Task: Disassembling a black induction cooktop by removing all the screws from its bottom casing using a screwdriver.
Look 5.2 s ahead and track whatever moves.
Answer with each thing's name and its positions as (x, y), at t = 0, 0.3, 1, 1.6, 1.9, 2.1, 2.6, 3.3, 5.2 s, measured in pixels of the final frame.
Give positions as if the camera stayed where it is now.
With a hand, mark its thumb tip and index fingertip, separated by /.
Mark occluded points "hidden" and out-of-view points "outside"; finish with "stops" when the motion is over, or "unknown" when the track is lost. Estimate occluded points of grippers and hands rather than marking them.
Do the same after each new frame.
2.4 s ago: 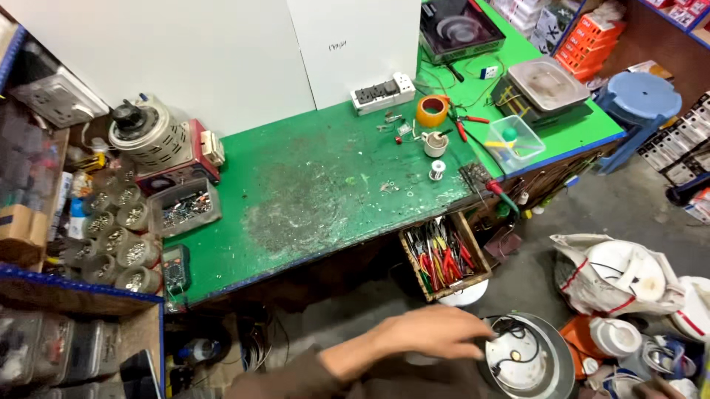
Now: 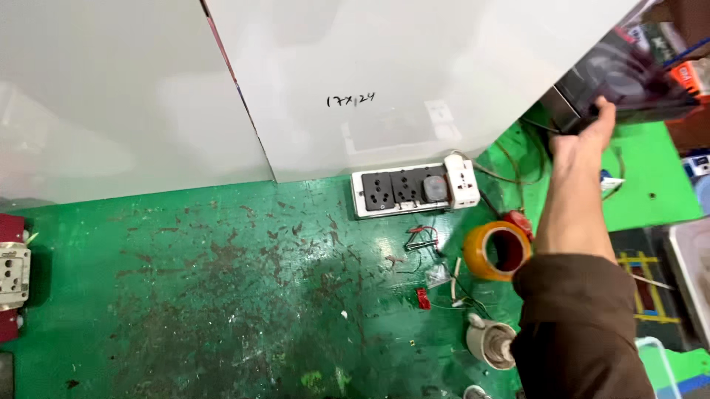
black induction cooktop with silver underside: (616, 80) (680, 80) outside outside outside outside outside outside outside
black power cord with plug: (538, 125) (538, 125) (538, 125) (538, 125) (461, 171) (425, 193) (365, 229) (386, 239) (386, 239)
right hand: (599, 96)/(595, 93) (706, 112)/(697, 113) outside outside/(558, 383) (380, 386)/(377, 386) (337, 338)/(342, 355) (289, 239)/(297, 226) outside unknown

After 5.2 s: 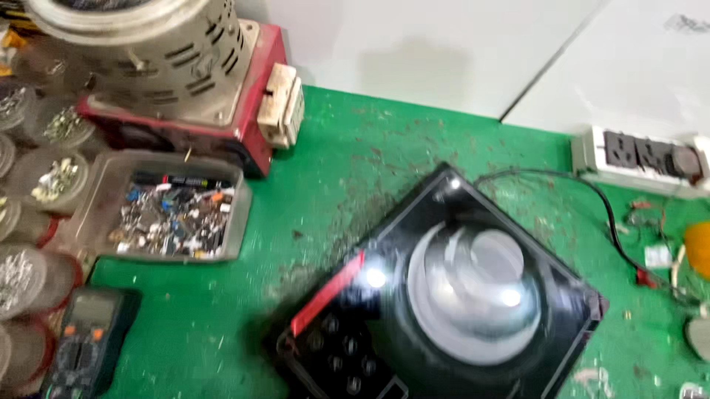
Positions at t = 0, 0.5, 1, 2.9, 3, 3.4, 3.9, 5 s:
black induction cooktop with silver underside: (444, 305) (444, 305) (444, 305) (444, 305) (444, 305) (444, 305) (423, 315) (537, 264)

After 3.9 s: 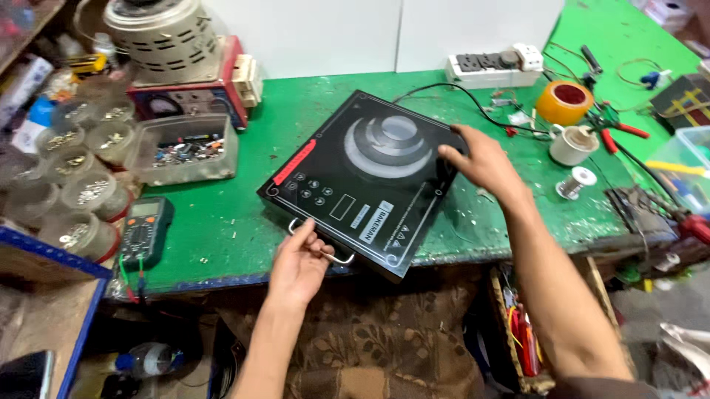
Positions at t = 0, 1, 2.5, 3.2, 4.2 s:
black induction cooktop with silver underside: (364, 180) (391, 92) (389, 80) (384, 103) (372, 258)
left hand: (310, 219)/(306, 231) (272, 57)/(243, 81) (316, 2)/(282, 7) (265, 113)/(227, 110) (266, 308)/(245, 302)
right hand: (440, 151)/(451, 128) (450, 132)/(452, 105) (413, 222)/(430, 203) (491, 99)/(500, 56) (506, 328)/(482, 292)

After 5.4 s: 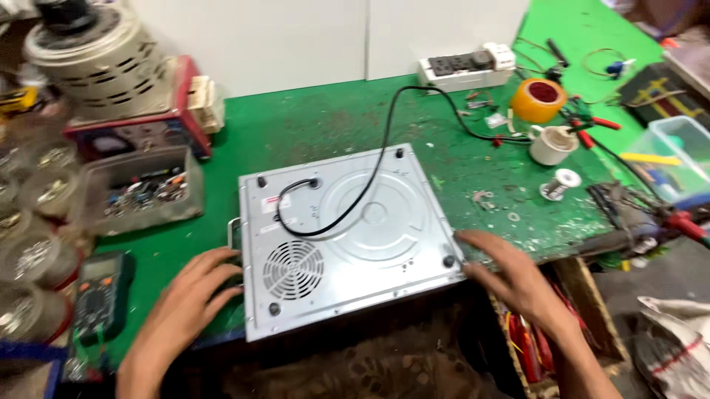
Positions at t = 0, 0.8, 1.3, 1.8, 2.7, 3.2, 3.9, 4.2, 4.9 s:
red-handled screwdriver: hidden hidden hidden hidden hidden hidden (606, 335) (651, 328) (600, 257)
black power cord with plug: (397, 94) (392, 104) (365, 81) (338, 58) (366, 108) stops
left hand: (240, 292)/(241, 273) (293, 254)/(314, 230) (324, 223)/(321, 215) (345, 134)/(334, 132) (307, 147)/(296, 157) outside outside/(379, 398) (473, 349)/(474, 301) (471, 278)/(478, 262)
right hand: (467, 267)/(458, 233) (518, 130)/(520, 131) (587, 8)/(589, 10) unknown

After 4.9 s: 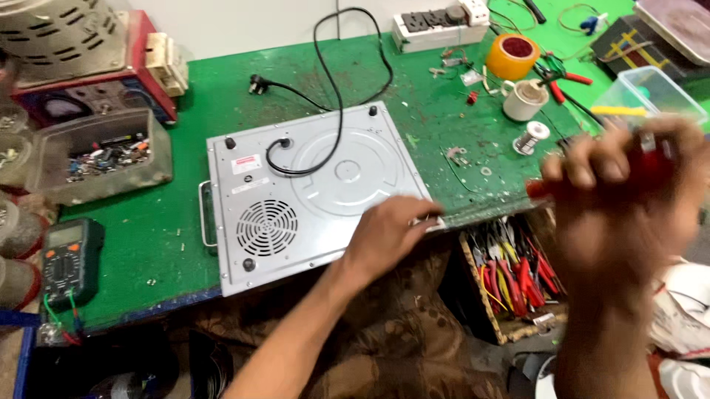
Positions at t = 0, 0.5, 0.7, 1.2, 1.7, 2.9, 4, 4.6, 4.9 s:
red-handled screwdriver: (544, 191) (460, 164) (457, 167) (462, 178) (460, 168) (472, 161) (465, 149) (469, 155) (458, 148)
left hand: (435, 226)/(441, 211) (448, 204)/(453, 196) (447, 205)/(452, 196) (451, 210)/(442, 205) (450, 210)/(438, 204) (462, 194)/(459, 190) (459, 192)/(455, 189) (465, 195)/(459, 192) (457, 187)/(464, 180)
right hand: (679, 128)/(644, 150) (487, 71)/(463, 94) (490, 73)/(459, 89) (489, 116)/(464, 104) (481, 106)/(455, 89) (501, 74)/(465, 79) (487, 52)/(464, 48) (494, 65)/(477, 59) (469, 67)/(448, 71)

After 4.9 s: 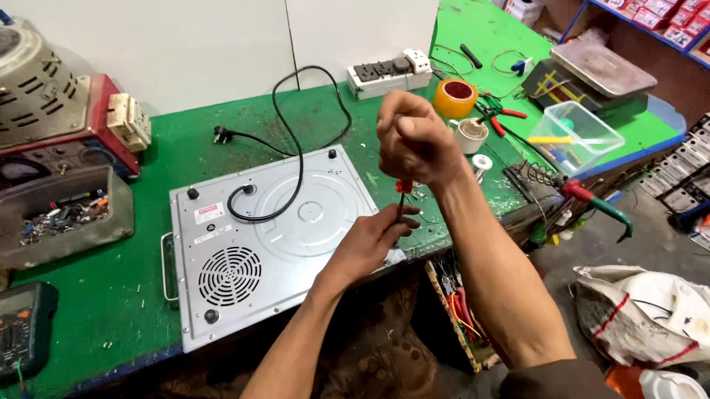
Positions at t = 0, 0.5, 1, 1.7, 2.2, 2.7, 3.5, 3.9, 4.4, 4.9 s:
red-handled screwdriver: (404, 188) (413, 193) (419, 191) (400, 183) (401, 183) (407, 194) (505, 174) (561, 192) (470, 124) (373, 120)
left hand: (410, 223)/(417, 215) (416, 226)/(419, 219) (416, 226)/(418, 217) (406, 222)/(417, 216) (408, 223)/(413, 221) (411, 228)/(421, 217) (399, 247)/(392, 241) (418, 232)/(405, 239) (399, 178)/(391, 181) (368, 159)/(372, 157)
right hand: (399, 120)/(382, 124) (425, 144)/(399, 143) (447, 127)/(432, 148) (388, 109)/(365, 106) (405, 118)/(375, 113) (415, 125)/(380, 137) (592, 81)/(538, 92) (634, 153)/(609, 138) (523, 39)/(497, 67) (379, 35)/(363, 63)

